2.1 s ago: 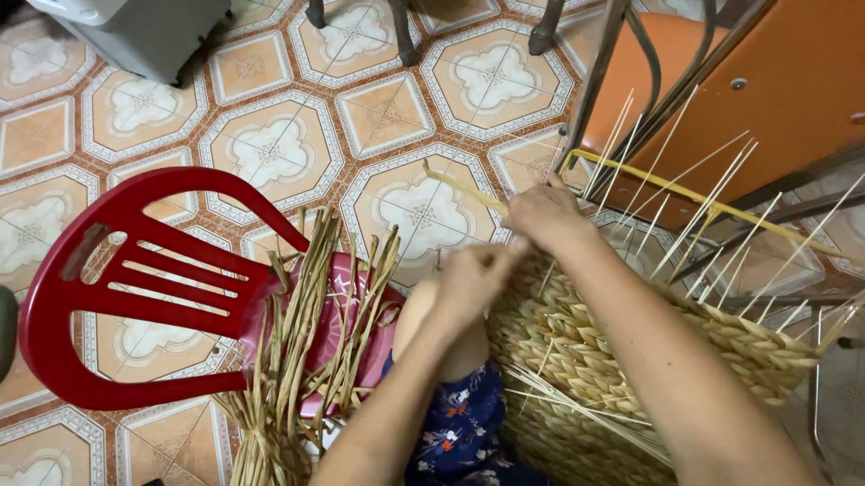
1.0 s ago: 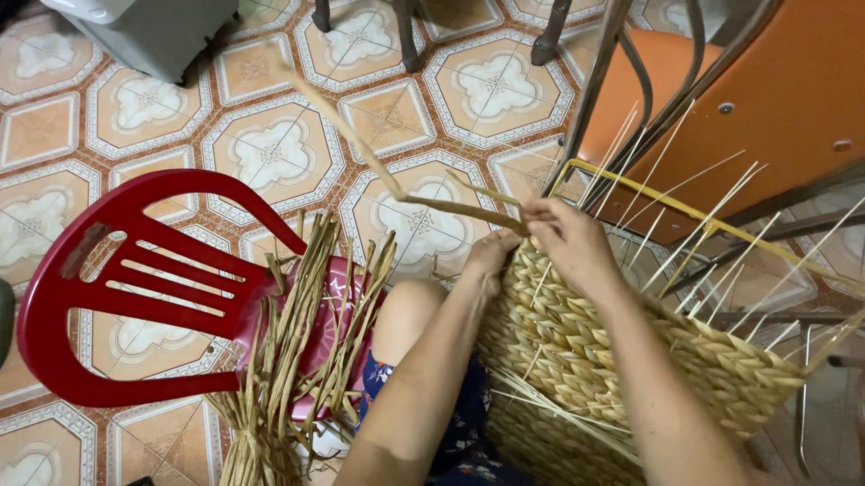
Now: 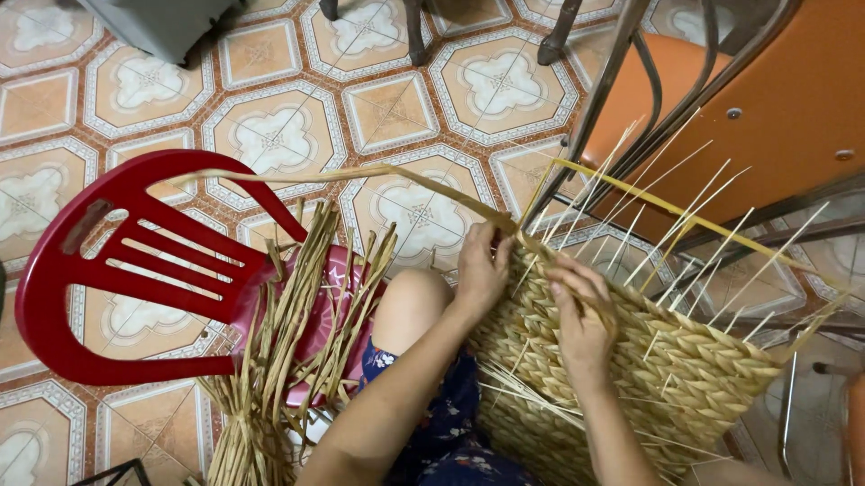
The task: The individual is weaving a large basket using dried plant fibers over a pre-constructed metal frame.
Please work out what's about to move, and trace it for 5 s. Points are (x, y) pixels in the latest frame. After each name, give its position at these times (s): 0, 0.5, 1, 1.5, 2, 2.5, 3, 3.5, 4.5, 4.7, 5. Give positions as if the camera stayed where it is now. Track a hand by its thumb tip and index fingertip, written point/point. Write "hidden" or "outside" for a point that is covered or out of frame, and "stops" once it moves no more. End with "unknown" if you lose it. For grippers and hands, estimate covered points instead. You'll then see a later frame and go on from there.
bundle of thin pale sticks: (547, 402) (547, 402) (547, 402) (547, 402) (619, 406) (715, 404) (688, 348) (688, 360) (660, 344) (656, 345) (649, 339)
long dried fiber strand: (385, 170) (625, 280) (605, 155) (605, 260) (620, 277) stops
left hand: (511, 240)/(507, 234) (530, 237)/(531, 230) (530, 225)/(528, 225) (563, 220)/(568, 227) (578, 312)/(578, 307) (568, 384)/(570, 379) (571, 366)/(572, 365) (575, 376)/(577, 376) stops
right hand: (552, 288)/(546, 281) (523, 323)/(506, 312) (540, 240)/(540, 236) (590, 270)/(601, 275) (563, 418)/(580, 390) (602, 401)/(613, 377) (688, 418)/(688, 402) (700, 346)/(708, 327) (689, 331)/(703, 320) (680, 333)/(701, 310) (671, 333)/(685, 314)

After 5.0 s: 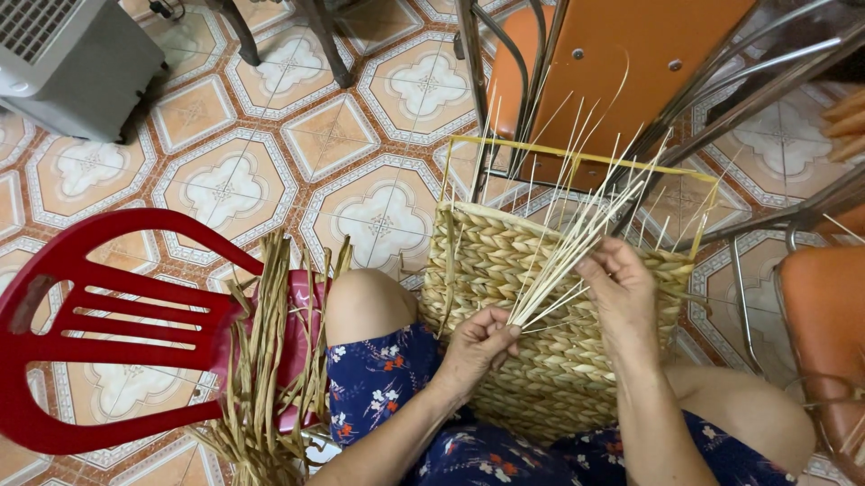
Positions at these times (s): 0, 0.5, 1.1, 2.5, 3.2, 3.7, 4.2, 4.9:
bundle of thin pale sticks: (557, 270) (576, 300) (536, 380) stops
single thin pale stick: hidden (743, 227) (528, 216) (443, 154) (452, 173) (459, 167) (459, 167) hidden
long dried fiber strand: (520, 221) (520, 221) (520, 221) (520, 221) (564, 240) (503, 278) (525, 279) (510, 209)
left hand: (516, 327)/(517, 328) (513, 345)/(519, 346) (519, 317)/(527, 314) (456, 193)/(458, 191) (461, 200)/(462, 204) (463, 199)/(464, 202) (457, 183)/(459, 181) (484, 214)/(480, 212)
right hand: (583, 262)/(589, 241) outside/(838, 215) (548, 241)/(538, 236) (456, 251)/(468, 255) (482, 208)/(486, 204) (471, 216)/(469, 212) (511, 227)/(529, 240) (508, 209)/(510, 202)

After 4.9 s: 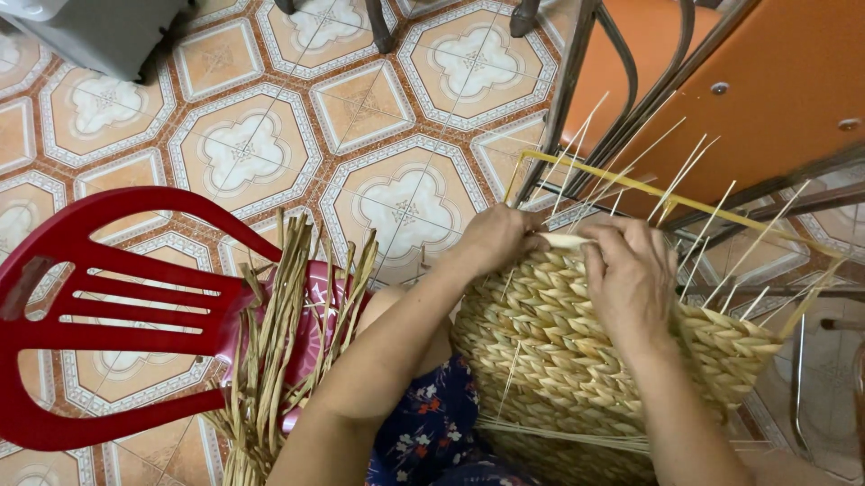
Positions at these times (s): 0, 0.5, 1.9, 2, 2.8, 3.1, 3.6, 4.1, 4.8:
long dried fiber strand: (574, 242) (651, 170) (565, 286) (589, 281) (574, 306) (573, 326) (575, 311) (660, 234) (641, 272)
left hand: (546, 246)/(540, 241) (531, 222)/(533, 225) (549, 222)/(546, 226) (552, 230)/(551, 232) (551, 238)/(549, 237) (569, 236)/(567, 241) (566, 234)/(558, 220) (576, 243)/(560, 241) (574, 249)/(570, 251)
right hand: (580, 249)/(583, 241) (560, 235)/(557, 234) (573, 302)/(580, 286) (592, 283)/(594, 277) (552, 250)/(555, 249) (590, 270)/(604, 274) (553, 315)/(562, 305) (602, 268)/(597, 263) (620, 275)/(636, 261)

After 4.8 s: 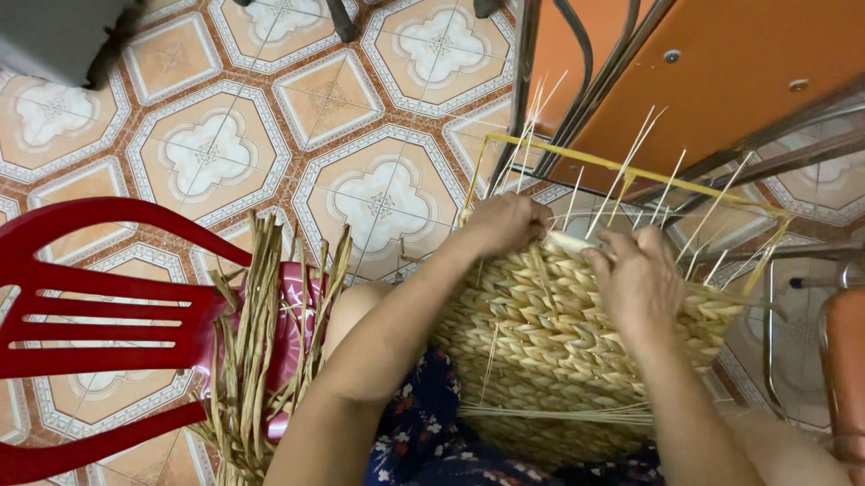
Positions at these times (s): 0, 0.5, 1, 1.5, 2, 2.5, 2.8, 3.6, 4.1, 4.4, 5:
bundle of thin pale sticks: (568, 416) (568, 416) (592, 396) (603, 337) (590, 314) (586, 305) (581, 299) (564, 422) stops
single thin pale stick: hidden hidden hidden hidden hidden (684, 347) (722, 356) (684, 305) (640, 188) (562, 190) (552, 195)
long dried fiber strand: (595, 254) (619, 274) (585, 263) stops
left hand: (544, 235)/(540, 236) (543, 218)/(539, 213) (544, 399)/(556, 382) (582, 383)/(583, 388) (591, 382)/(590, 385) (591, 382)/(593, 383) (584, 375)/(585, 379) (588, 383)/(596, 372) (530, 274)/(542, 260) (519, 243)/(535, 214) (545, 220)/(546, 221)
right hand: (589, 257)/(604, 242) (633, 284)/(649, 273) (737, 400)/(736, 395) (774, 433)/(772, 426) (723, 402)/(721, 387) (648, 341)/(641, 335) (760, 319)/(751, 320) (673, 299)/(662, 293) (630, 196)/(619, 197) (565, 182)/(558, 182) (571, 273)/(570, 274)

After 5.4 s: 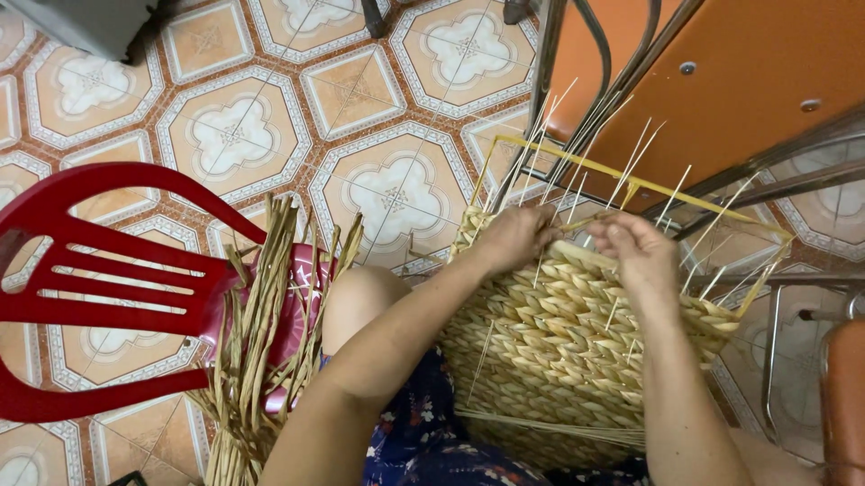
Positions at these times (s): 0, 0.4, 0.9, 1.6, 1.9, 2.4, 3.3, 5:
woven basket on yellow metal frame: (585, 308) (582, 312) (581, 312) (573, 318) (572, 313) (567, 310) (536, 327) (598, 327)
long dried fiber strand: (588, 257) (562, 265) (575, 272) (579, 274) (585, 275) (585, 274) (585, 281) (585, 281)
tan dried fiber strand: hidden hidden hidden hidden hidden (305, 295) (324, 298) (655, 302)
left hand: (559, 234)/(547, 236) (559, 235)/(557, 234) (569, 239)/(569, 245) (297, 247)/(301, 240) (337, 288)/(319, 286) (303, 291)/(294, 285) (307, 318)/(303, 310) (549, 248)/(551, 242)
right hand: (614, 229)/(603, 219) (566, 249)/(566, 248) (590, 269)/(598, 274) (605, 274)/(614, 276) (614, 282)/(619, 282) (612, 282)/(615, 279) (370, 287)/(366, 247) unknown

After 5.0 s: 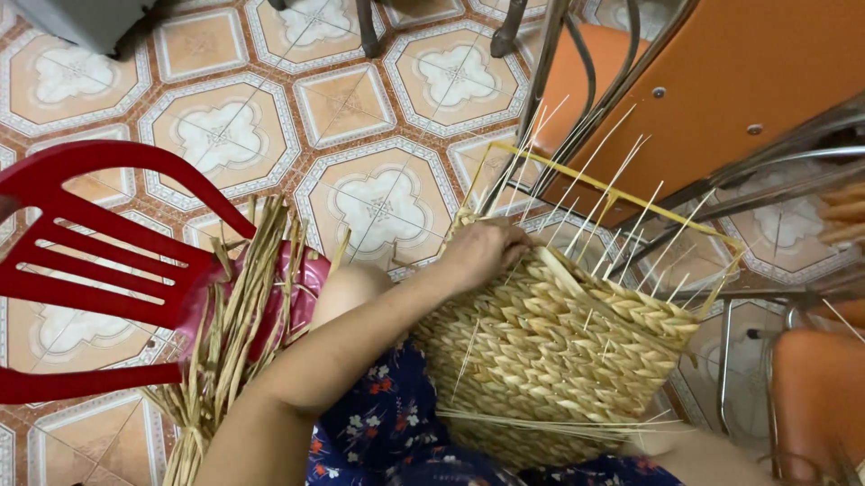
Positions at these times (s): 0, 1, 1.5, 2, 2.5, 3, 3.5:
long dried fiber strand: (564, 275) (564, 275) (583, 292) (631, 226) (576, 295) (576, 295) (571, 279)
tan dried fiber strand: (615, 300) (667, 350) (674, 361) (687, 340) (664, 181) (599, 283) (591, 268)
left hand: (523, 249)/(526, 243) (534, 255)/(527, 254) (551, 252)/(551, 254) (553, 256)/(552, 238) (547, 251)/(550, 251) (561, 249)/(561, 253) (563, 242)/(564, 239)

